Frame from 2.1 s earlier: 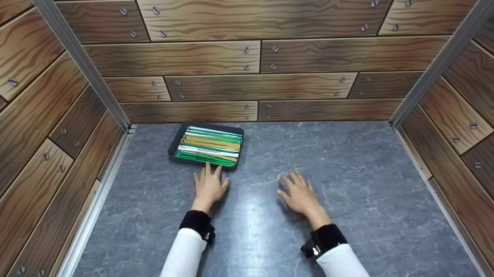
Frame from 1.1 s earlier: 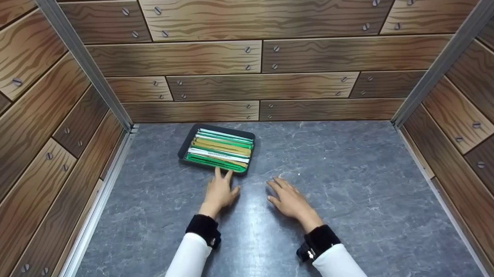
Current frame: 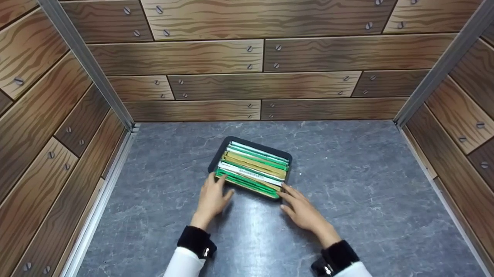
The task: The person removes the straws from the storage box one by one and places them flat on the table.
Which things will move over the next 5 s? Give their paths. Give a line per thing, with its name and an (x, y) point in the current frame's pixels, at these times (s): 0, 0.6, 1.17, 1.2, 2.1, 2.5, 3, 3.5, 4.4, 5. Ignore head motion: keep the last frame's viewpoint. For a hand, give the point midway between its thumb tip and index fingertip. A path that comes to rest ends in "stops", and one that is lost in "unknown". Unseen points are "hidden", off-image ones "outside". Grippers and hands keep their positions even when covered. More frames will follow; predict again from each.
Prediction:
black tray of straws: (250, 168) (257, 180) (263, 183) (264, 183) (263, 189) stops
green wrapped straw: hidden hidden hidden hidden hidden hidden (279, 183) (310, 176) (356, 185) (355, 186)
right hand: (285, 201) (284, 226) (279, 210) (279, 208) (284, 198) (286, 196) (288, 191) (320, 186) (359, 197) (306, 187)

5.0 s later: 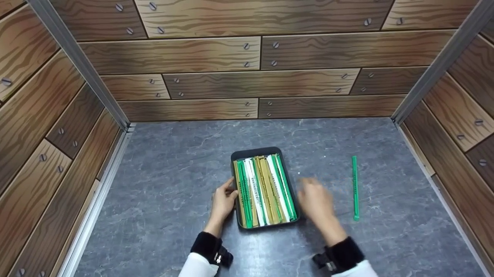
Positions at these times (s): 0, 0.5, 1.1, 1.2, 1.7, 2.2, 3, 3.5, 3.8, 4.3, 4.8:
white wrapped straw: hidden hidden (271, 183) (271, 183) (274, 185) (298, 177) (345, 184) (349, 184) stops
right hand: (305, 187) (279, 192) (281, 200) (281, 199) (280, 196) (305, 186) (352, 194) (355, 196) (334, 189) (276, 194) (277, 201)

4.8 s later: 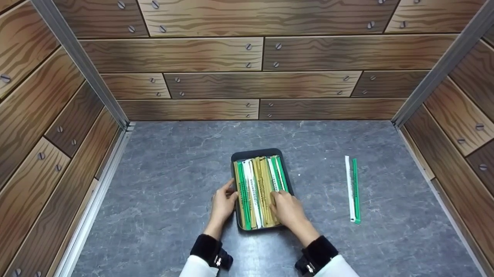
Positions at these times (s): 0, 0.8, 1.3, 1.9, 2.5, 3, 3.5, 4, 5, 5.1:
tan wrapped straw: hidden (272, 189) (273, 189) (286, 183) (354, 184) (361, 189) stops
right hand: (278, 202) (280, 202) (279, 195) (298, 193) (359, 193) (368, 198) (367, 194) (329, 186) (273, 200) (273, 202)

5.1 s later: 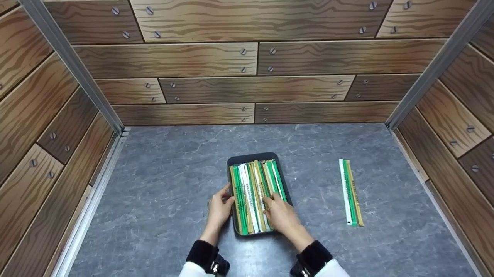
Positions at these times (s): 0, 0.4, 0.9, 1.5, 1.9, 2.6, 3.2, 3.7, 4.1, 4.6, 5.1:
tan wrapped straw: hidden hidden (266, 193) (285, 188) (326, 185) (338, 190) stops
right hand: (269, 206) (270, 207) (273, 204) (292, 197) (333, 198) (347, 201) (347, 201) (283, 202) (265, 208) stops

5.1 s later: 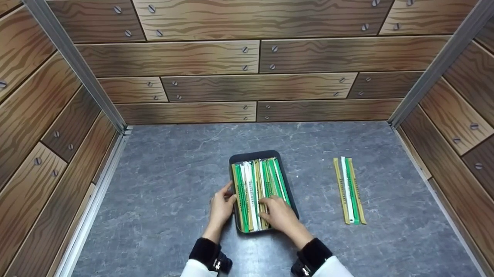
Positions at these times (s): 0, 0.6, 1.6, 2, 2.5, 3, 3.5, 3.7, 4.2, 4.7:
tan wrapped straw: hidden (262, 192) (267, 188) (298, 179) (343, 186) (345, 189) stops
right hand: (266, 208) (271, 209) (279, 199) (309, 195) (349, 200) (347, 199) (280, 204) (274, 206) stops

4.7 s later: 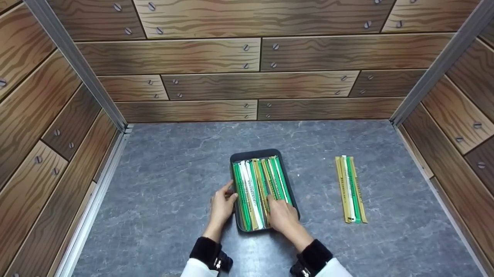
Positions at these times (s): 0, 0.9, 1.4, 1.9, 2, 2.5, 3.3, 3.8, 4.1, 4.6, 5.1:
green wrapped straw: (269, 189) (290, 183) (332, 185) (338, 190) stops
right hand: (275, 207) (298, 198) (339, 200) (344, 202) (345, 201) (319, 196) (269, 206) (272, 206) (273, 205) (276, 209) (281, 209)

